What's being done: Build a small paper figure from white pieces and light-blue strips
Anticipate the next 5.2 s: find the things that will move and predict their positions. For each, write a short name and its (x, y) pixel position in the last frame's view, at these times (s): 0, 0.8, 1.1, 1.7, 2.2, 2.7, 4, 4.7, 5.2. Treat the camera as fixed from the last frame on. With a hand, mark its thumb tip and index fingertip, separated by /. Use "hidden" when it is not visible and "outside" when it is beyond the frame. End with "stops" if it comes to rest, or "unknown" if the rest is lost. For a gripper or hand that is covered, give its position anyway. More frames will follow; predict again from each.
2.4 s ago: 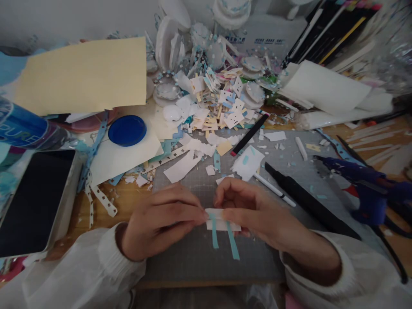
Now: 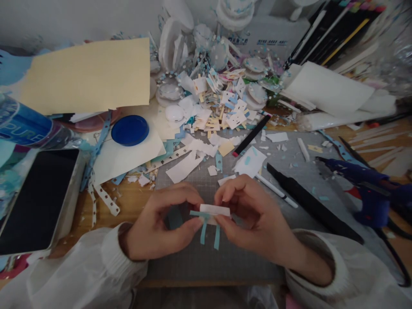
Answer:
white paper figure with light-blue legs: (214, 214) (207, 213) (204, 205) (207, 211) (211, 219) (211, 214) (204, 211) stops
short light-blue paper strip: (248, 160) (248, 160) (248, 160) hidden hidden hidden hidden (199, 194) hidden
left hand: (204, 218)/(208, 216) (207, 232)/(208, 210) (205, 216)/(198, 206) (204, 226)/(202, 209) (205, 240)/(206, 214) (215, 233)/(218, 211) (154, 164)/(155, 165) (196, 198)/(200, 201) (169, 175)/(175, 184)
right hand: (215, 218)/(226, 204) (215, 225)/(227, 206) (311, 153)/(303, 157) (248, 166)/(243, 162) (244, 166)/(242, 167) (247, 163)/(242, 163) (216, 210)/(213, 214) (206, 226)/(206, 231) (237, 195)/(236, 196)

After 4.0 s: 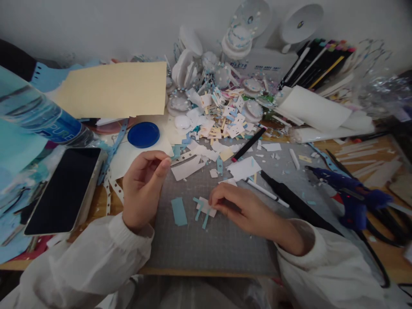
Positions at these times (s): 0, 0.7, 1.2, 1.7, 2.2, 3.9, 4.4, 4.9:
blue hot glue gun: (348, 191) (348, 191) (348, 191) (348, 191) (348, 191) (348, 191) (353, 195) outside
left hand: (169, 162)/(169, 163) (201, 191)/(204, 193) (180, 171)/(184, 179) (179, 169)/(175, 191) (202, 202)/(197, 201) (187, 174)/(187, 179) (194, 182)/(189, 175) (197, 181)/(195, 183)
right hand: (217, 206)/(214, 209) (209, 215)/(208, 219) (235, 190)/(233, 190) (236, 183)/(234, 184) (237, 223)/(238, 230) (282, 230)/(290, 230) (330, 203)/(355, 215) (353, 155)/(398, 147)

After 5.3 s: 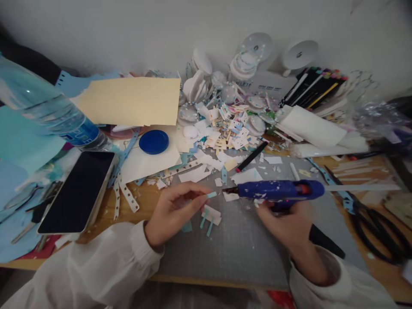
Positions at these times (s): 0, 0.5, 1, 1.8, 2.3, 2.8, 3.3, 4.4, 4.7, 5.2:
blue hot glue gun: (280, 191) (275, 195) (275, 194) (279, 195) (274, 196) (311, 199) (346, 203) stops
short light-blue paper strip: (211, 195) (212, 196) (212, 197) (213, 196) (211, 196) (211, 188) (209, 190) (220, 191) (244, 181) (233, 199)
left hand: (209, 197)/(213, 192) (209, 198)/(214, 195) (208, 200)/(215, 196) (208, 199)/(213, 196) (209, 199)/(213, 194) (209, 194)/(209, 189) (210, 195)/(206, 193) (211, 202)/(201, 200) (212, 221)/(218, 209) (214, 215)/(218, 209)
right hand: (261, 195)/(268, 206) (257, 197)/(261, 193) stops

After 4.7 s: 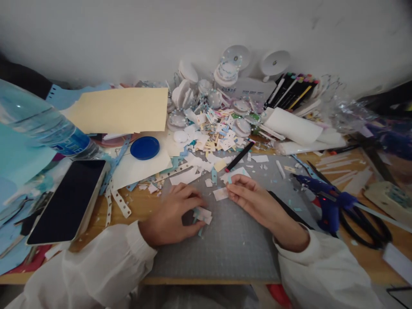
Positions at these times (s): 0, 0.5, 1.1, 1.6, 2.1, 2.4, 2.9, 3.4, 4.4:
white paper figure with light-blue legs: (203, 215) (203, 212) (203, 215) (204, 216) (202, 216) (201, 216) (207, 214) (208, 217) (213, 234)
short light-blue paper strip: (229, 180) (220, 197) (211, 216) (211, 216) (211, 220) (209, 219) (218, 214) (221, 220) (227, 229)
left hand: (202, 221)/(208, 209) (203, 215)/(207, 209) (207, 219)/(212, 211) (210, 223)/(213, 211) (208, 220)/(209, 215) (205, 220)/(208, 216) (207, 221)/(212, 206) (205, 221)/(212, 215) (172, 213)/(164, 227)
right hand: (229, 186)/(231, 184) (222, 199)/(225, 202) (211, 219)/(221, 219) (212, 217)/(220, 218) (209, 222)/(218, 220) (210, 222)/(216, 216) (215, 219)/(219, 212) (214, 222)/(217, 216) (225, 233)/(214, 224)

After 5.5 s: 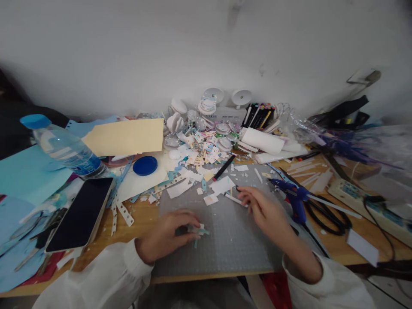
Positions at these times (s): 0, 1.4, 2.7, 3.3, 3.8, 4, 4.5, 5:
tiny pale yellow paper piece: hidden hidden hidden hidden (207, 197) (202, 198) (201, 206) (202, 206)
left hand: (200, 234)/(202, 228) (175, 194)/(180, 198) (175, 196)/(182, 199) (178, 195)/(181, 194) (201, 203)/(204, 196) (196, 200)/(200, 199) (199, 206)/(199, 210) (201, 207)/(201, 215)
right hand: (248, 198)/(237, 192) (247, 193)/(239, 185) (236, 191)/(236, 191) (237, 187)/(237, 191) (209, 198)/(212, 196) (206, 200)/(206, 197) (202, 211)/(200, 204) (203, 209)/(201, 206)

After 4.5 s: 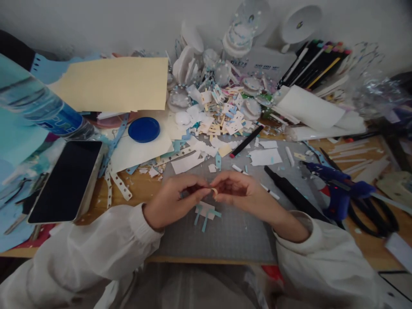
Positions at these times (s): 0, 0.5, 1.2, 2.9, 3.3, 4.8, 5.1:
white paper figure with light-blue legs: (206, 210) (206, 210) (205, 206) (205, 206) (202, 201) (200, 201) (199, 197)
blue hot glue gun: (338, 183) (338, 183) (338, 183) (336, 185) (403, 174) (277, 203) hidden
short light-blue paper strip: (218, 215) (218, 215) hidden (207, 223) (205, 218) (202, 219) (201, 213)
left hand: (211, 191)/(210, 195) (215, 195)/(213, 203) (203, 209)/(202, 203) (208, 205)/(207, 191) (203, 196)/(204, 183) (203, 198)/(196, 190) (201, 191)/(193, 185)
right hand: (216, 198)/(213, 188) (217, 197)/(213, 190) (214, 202)/(212, 195) (319, 197)/(337, 202) (370, 185)/(369, 194) (253, 199)/(263, 193) unknown

